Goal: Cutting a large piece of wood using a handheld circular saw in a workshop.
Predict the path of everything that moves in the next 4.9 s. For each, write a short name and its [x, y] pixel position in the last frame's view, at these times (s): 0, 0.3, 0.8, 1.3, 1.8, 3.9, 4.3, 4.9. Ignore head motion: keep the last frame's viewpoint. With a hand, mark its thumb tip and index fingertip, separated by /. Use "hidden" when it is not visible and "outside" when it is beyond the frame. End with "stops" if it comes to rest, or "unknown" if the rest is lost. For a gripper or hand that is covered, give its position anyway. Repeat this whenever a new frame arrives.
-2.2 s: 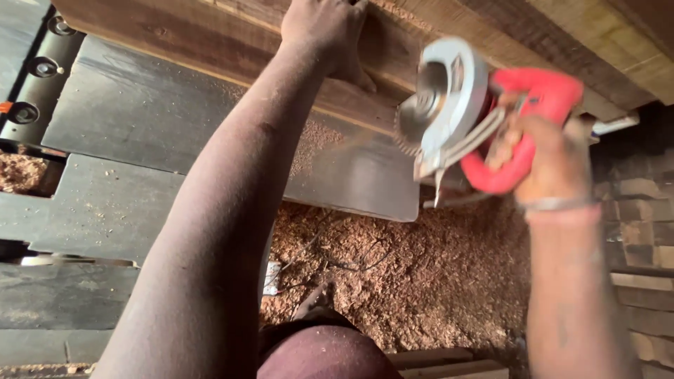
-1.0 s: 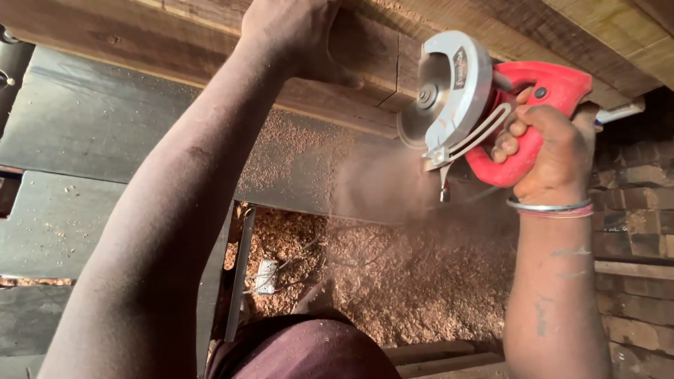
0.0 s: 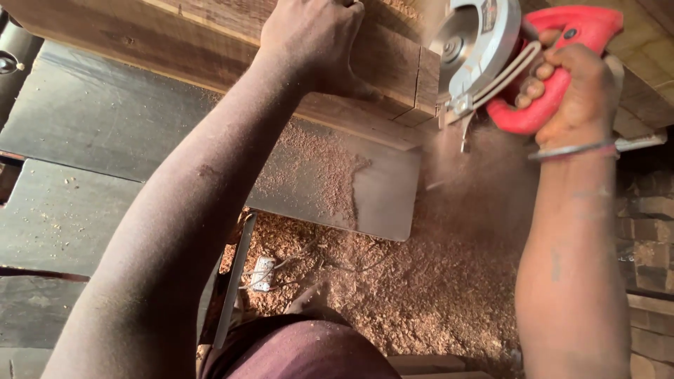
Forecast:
red and silver circular saw: [514, 61] [506, 48] [506, 57] [475, 296] [462, 334] [492, 227] [467, 189] [459, 180]
large wooden beam with saw cuts: [221, 47] [221, 47] [221, 47] [254, 56] [238, 117] hidden [174, 50] [174, 50]
left hand: [371, 100]/[343, 25] [368, 101]/[346, 9] unknown
right hand: [554, 56]/[550, 48] [547, 33]/[539, 23] [545, 45]/[542, 36] [524, 310]/[506, 282] [492, 341]/[482, 340] [540, 249]/[528, 214] [509, 199]/[504, 177] [503, 193]/[495, 172]

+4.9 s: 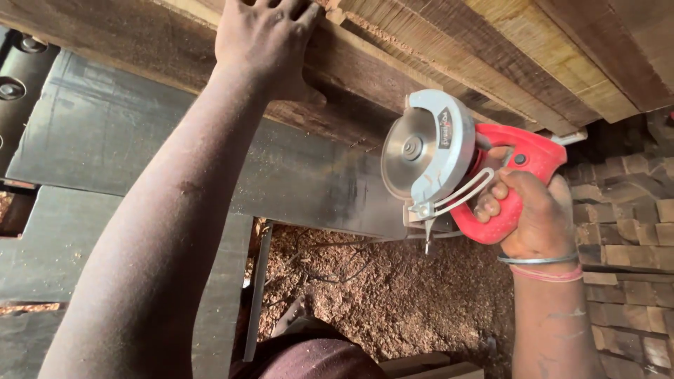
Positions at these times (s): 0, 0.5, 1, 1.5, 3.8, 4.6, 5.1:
red and silver circular saw: [469, 164] [469, 155] [470, 136] [474, 106] [490, 185] [484, 138] [487, 115]
left hand: [315, 103]/outside [311, 107]/[310, 1] [312, 101]/outside [314, 101]/outside [338, 109]/[330, 2] [345, 118]/[328, 15] [350, 122]/[332, 17]
right hand: [509, 172]/[500, 155] [510, 159]/[507, 153] [511, 132]/[512, 125] [514, 94]/[512, 98] [523, 198]/[522, 185] [518, 144]/[520, 133] [524, 120]/[523, 112]

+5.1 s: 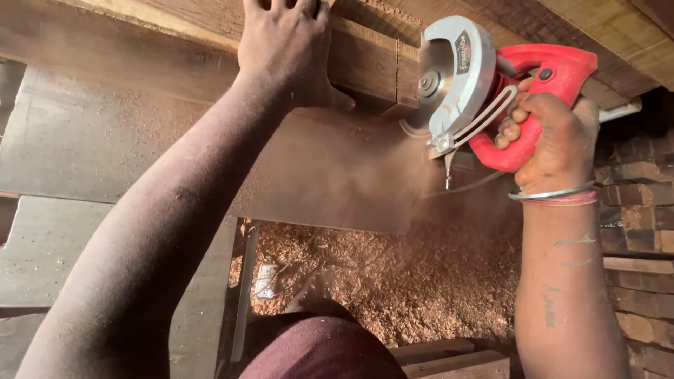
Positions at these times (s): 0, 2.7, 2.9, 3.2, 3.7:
red and silver circular saw: [489, 95] hidden [442, 285] [431, 277] [418, 290]
large wooden beam with saw cuts: [195, 51] [195, 51] [195, 51] [236, 197] [256, 166]
left hand: [343, 107]/outside [378, 281]/[328, 234] [377, 255]/[337, 241] [369, 213]/[296, 238] [418, 175]/[405, 121]

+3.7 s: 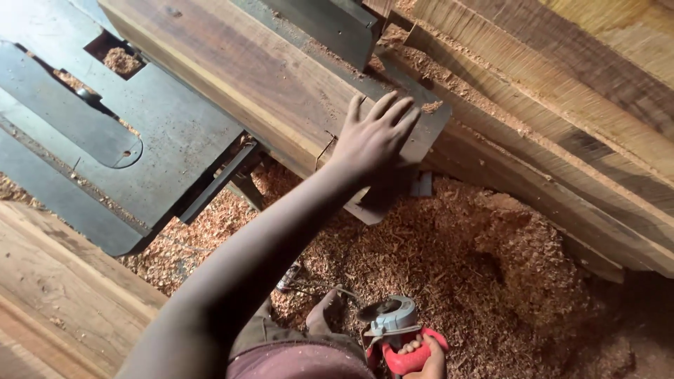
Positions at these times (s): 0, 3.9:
large wooden beam with saw cuts: [258, 76] [349, 97]
left hand: [414, 170]/[416, 107] [387, 108]/[372, 72]

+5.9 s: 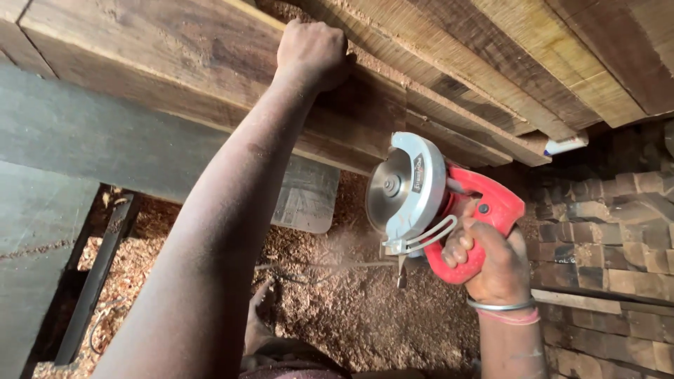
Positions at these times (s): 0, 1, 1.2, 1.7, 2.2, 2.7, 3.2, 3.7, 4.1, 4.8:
red and silver circular saw: [440, 204] [444, 149] [443, 138] [443, 105] [448, 63] [443, 62] [459, 130] [425, 355] [412, 347] [444, 238]
large wooden beam with saw cuts: [190, 68] [190, 68] [190, 68] [190, 68] [190, 68] [190, 68] [174, 58] [199, 67] [226, 119] [185, 99]
left hand: [347, 55]/[331, 58] [342, 46]/[329, 47] [341, 45]/[328, 46] [348, 47]/[325, 47] [345, 41]/[325, 44] [308, 150]/[328, 41] [310, 166]/[341, 68] [316, 156]/[362, 76] [303, 240]/[338, 183] [324, 165]/[325, 69]
right hand: [470, 222]/[468, 215] [475, 154]/[474, 147] [474, 140]/[473, 135] [476, 105]/[476, 104] [480, 51]/[470, 43] [473, 50]/[468, 42] [488, 138]/[481, 124] outside/[435, 356] [438, 354]/[430, 348] [483, 251]/[473, 227]

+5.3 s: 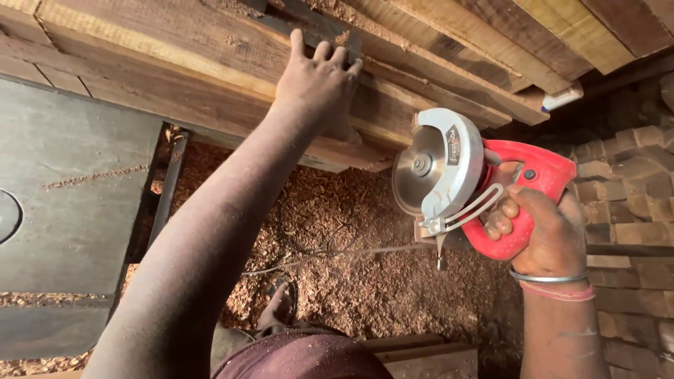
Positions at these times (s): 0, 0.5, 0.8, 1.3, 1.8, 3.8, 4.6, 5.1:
red and silver circular saw: [478, 181] [475, 152] [479, 132] [478, 79] [484, 94] [425, 292] [447, 162] [444, 145]
large wooden beam with saw cuts: [200, 74] [200, 74] [200, 74] [200, 74] [205, 86] [221, 45] [199, 54] [190, 44]
left hand: [353, 147]/[352, 54] [349, 144]/[350, 57] [348, 146]/[349, 55] [350, 140]/[352, 52] [295, 151]/[204, 139] [316, 149]/[308, 78] [355, 42]/[330, 6] [356, 52]/[336, 12]
right hand: [517, 189]/[509, 170] [514, 157]/[512, 148] [515, 138]/[514, 126] [513, 73]/[502, 61] [521, 92]/[511, 77] [455, 284]/[441, 278] [477, 174]/[470, 154] [469, 152]/[467, 138]

